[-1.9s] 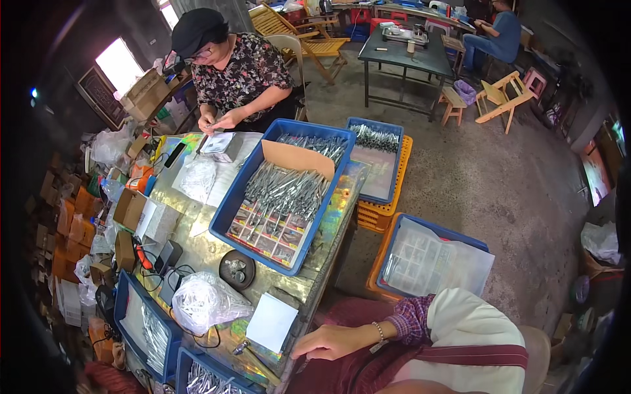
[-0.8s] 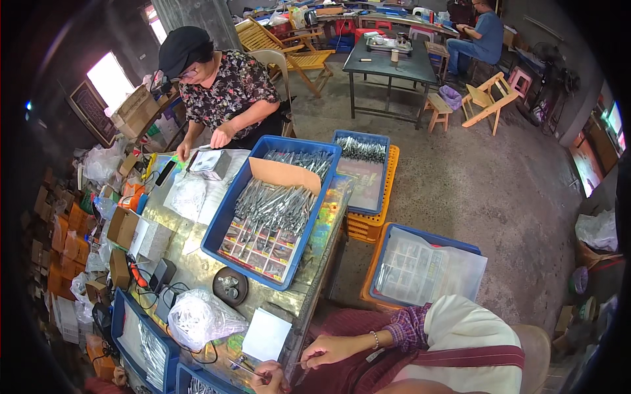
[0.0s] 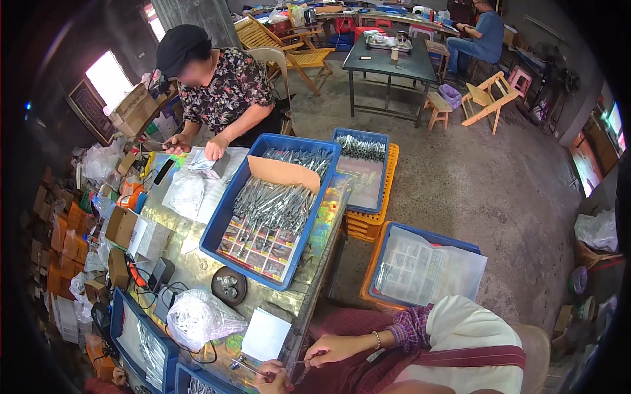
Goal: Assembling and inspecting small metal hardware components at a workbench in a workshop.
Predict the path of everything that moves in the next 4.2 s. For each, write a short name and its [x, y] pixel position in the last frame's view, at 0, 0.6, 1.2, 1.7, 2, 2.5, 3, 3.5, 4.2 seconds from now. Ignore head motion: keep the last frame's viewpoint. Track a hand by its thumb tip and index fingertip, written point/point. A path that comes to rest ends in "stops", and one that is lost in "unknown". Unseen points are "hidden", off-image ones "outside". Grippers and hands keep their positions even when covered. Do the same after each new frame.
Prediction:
red-handled screwdriver: [253, 370] [259, 368] [288, 352] [290, 353] [291, 350] [202, 344] [212, 343] [182, 331] [203, 340]
slim metal clip: [312, 358] [314, 360] [312, 346] [310, 349] [311, 349] [246, 336] [232, 322] [230, 321] [226, 321]
left hand: [282, 367]/[274, 367] [286, 369]/[280, 368] [306, 363]/[308, 364] [308, 365]/[308, 364] [309, 365]/[310, 363] [212, 349]/[203, 342] [222, 352]/[217, 346] [190, 333]/[183, 326] [211, 346]/[205, 339]
right hand: [311, 365]/[308, 365] [313, 365]/[311, 366] [317, 355]/[315, 352] [314, 360]/[310, 355] [315, 362]/[312, 357] [250, 339]/[245, 335] [238, 321]/[233, 318] [223, 326]/[218, 324] [233, 317]/[231, 315]

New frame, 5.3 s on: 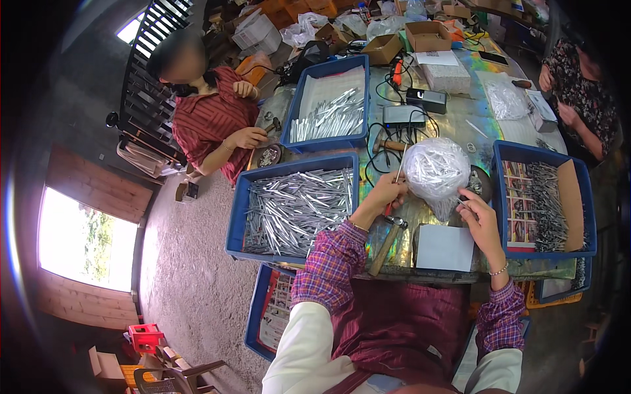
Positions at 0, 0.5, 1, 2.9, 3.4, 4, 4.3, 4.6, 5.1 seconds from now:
red-handled screwdriver: [397, 179] [376, 176] [411, 173] [408, 173] [432, 288] [346, 330] hidden hidden hidden
slim metal clip: [463, 203] [489, 231] [455, 291] [441, 306] [460, 299] [453, 307] [452, 306] [444, 306] [441, 305]
left hand: [407, 188]/[410, 181] [390, 184]/[391, 180] [411, 198]/[415, 193] [432, 198]/[432, 197] [428, 292]/[435, 286] [351, 335]/[354, 335] [383, 313]/[386, 312] [396, 305]/[401, 303] [402, 301]/[407, 299]
right hand: [465, 211]/[464, 209] [481, 233]/[476, 232] [456, 296]/[449, 291] [441, 308]/[434, 303] [452, 305]/[449, 297] [449, 315]/[443, 308] [446, 315]/[441, 308] [440, 315]/[434, 308] [437, 314]/[430, 307]

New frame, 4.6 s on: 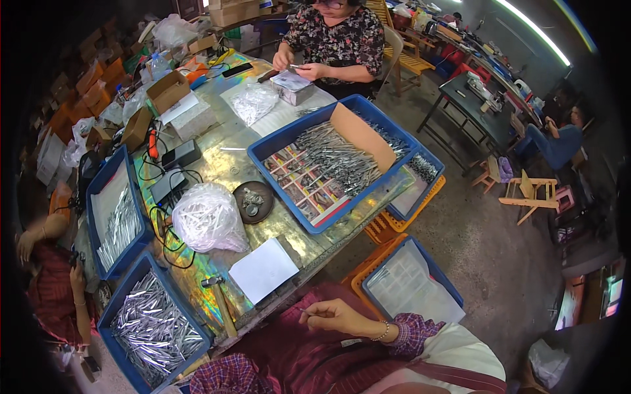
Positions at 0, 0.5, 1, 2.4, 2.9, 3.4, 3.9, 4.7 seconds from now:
red-handled screwdriver: hidden hidden hidden hidden [212, 379] [256, 302] [284, 305] [309, 308]
slim metal clip: [307, 312] [304, 313] [303, 313] [303, 315] [304, 316] [312, 290] stops
thin white plastic strip: hidden hidden hidden hidden hidden [291, 295] [302, 289] [314, 288]
left hand: [245, 356]/[246, 352] [248, 349]/[249, 345] [250, 346]/[250, 342] [251, 343]/[253, 339] [254, 335]/[257, 330] [278, 308]/[279, 299] [290, 305]/[289, 296] [302, 310]/[303, 297]
right hand: [310, 322]/[301, 320] [308, 322]/[299, 321] [306, 321]/[299, 321] [307, 323]/[299, 323] [308, 324]/[301, 323] [311, 290]/[302, 291] [311, 290]/[302, 283] [313, 291]/[306, 286]

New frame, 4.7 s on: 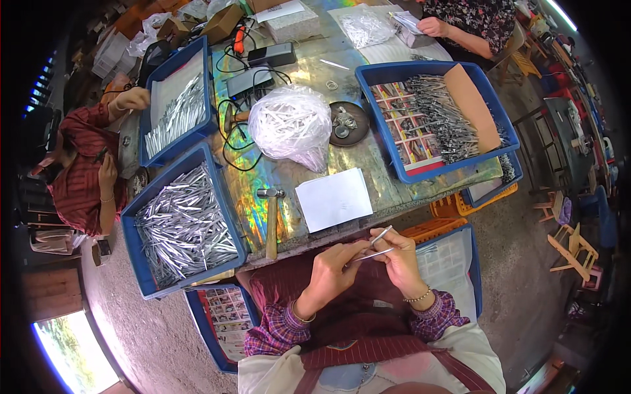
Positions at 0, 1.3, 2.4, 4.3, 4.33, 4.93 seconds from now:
red-handled screwdriver: [366, 257] [285, 214] hidden [284, 221] [284, 221] hidden
slim metal clip: [380, 236] [325, 214] [351, 213] [422, 259] [419, 257] hidden
thin white plastic strip: [379, 237] [323, 214] hidden hidden hidden hidden
left hand: [357, 256]/[365, 243] [300, 198]/[306, 215] [347, 189]/[347, 208] [296, 211]/[303, 234] [298, 211]/[305, 235] [328, 214]/[334, 228]
right hand: [376, 241]/[371, 232] [337, 211]/[334, 208] [353, 209]/[359, 203] [434, 257]/[433, 257] [431, 256]/[431, 255] [426, 257]/[428, 252]

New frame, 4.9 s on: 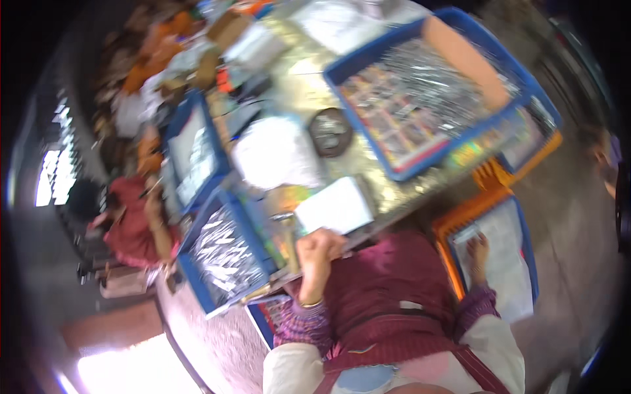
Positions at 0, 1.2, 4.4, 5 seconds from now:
red-handled screwdriver: hidden [289, 239] [367, 278] [368, 279]
left hand: [322, 233]/[334, 244] [293, 211]/[295, 212] [388, 279]/[393, 281] [388, 280]/[393, 281]
right hand: [475, 238]/[477, 232] [394, 247]/[387, 228] unknown

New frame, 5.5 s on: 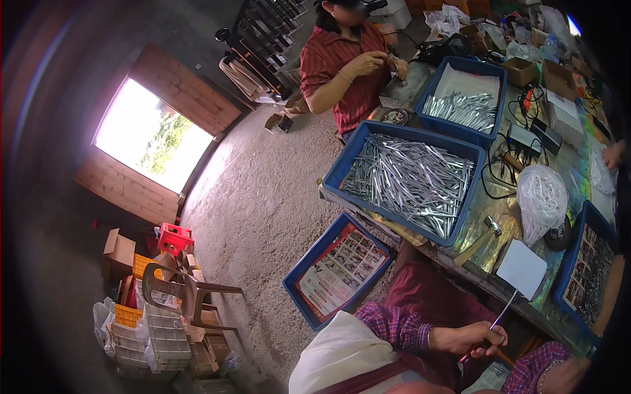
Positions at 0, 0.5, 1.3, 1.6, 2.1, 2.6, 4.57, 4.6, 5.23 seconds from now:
red-handled screwdriver: [492, 326] [490, 319] [495, 260] [476, 264] [446, 259] [417, 254] [480, 305] [480, 305] [480, 311]
thin white plastic strip: hidden hidden [496, 276] [490, 273] [467, 262] [440, 258] [498, 301] stops
left hand: [503, 340]/[501, 344] [500, 334]/[502, 336] [488, 279]/[494, 275] [484, 282]/[486, 279] [456, 270]/[458, 266] [433, 267]/[435, 265] [484, 301]/[490, 296] stops

